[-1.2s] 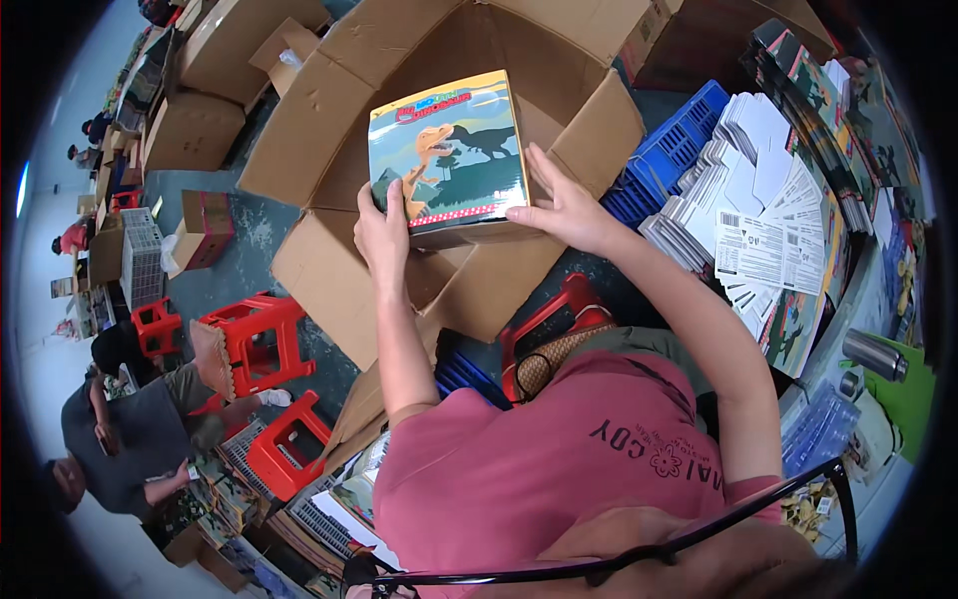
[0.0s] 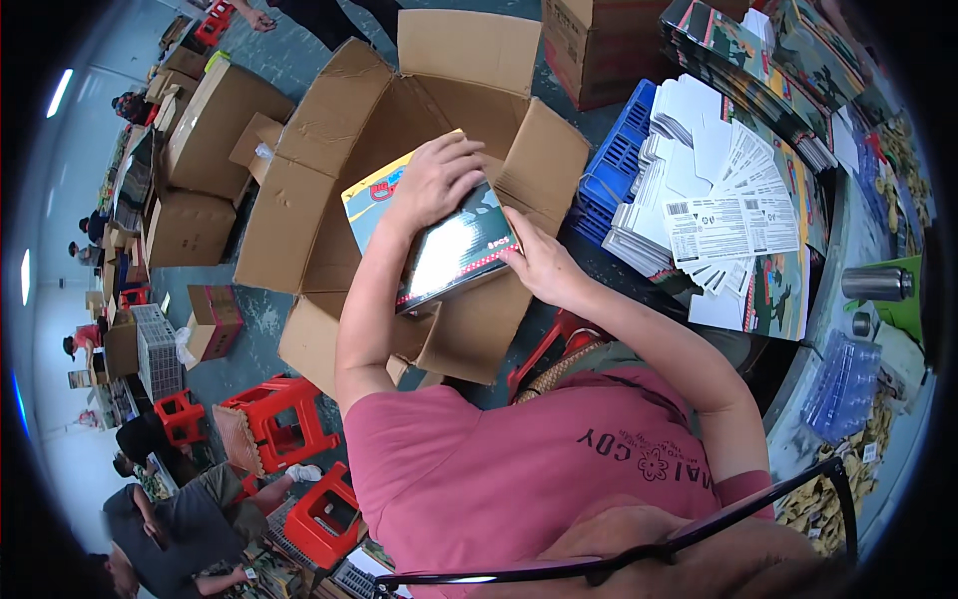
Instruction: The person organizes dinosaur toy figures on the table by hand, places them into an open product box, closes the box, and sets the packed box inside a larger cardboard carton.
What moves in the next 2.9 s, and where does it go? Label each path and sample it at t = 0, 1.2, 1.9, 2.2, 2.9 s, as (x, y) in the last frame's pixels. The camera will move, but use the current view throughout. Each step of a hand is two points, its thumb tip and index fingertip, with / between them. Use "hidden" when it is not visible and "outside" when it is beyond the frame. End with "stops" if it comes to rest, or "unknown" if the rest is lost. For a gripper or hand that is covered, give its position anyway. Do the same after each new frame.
dinosaur toy product box: (430, 223) (363, 281) (380, 267) stops
left hand: (478, 173)/(474, 158) (381, 227)/(365, 224) (423, 208)/(411, 190) (655, 214)/(663, 188) (703, 243)/(704, 195)
right hand: (501, 254)/(507, 209) (645, 255)/(641, 246) (723, 308)/(723, 291) (764, 340)/(762, 331) (801, 397)/(803, 390)

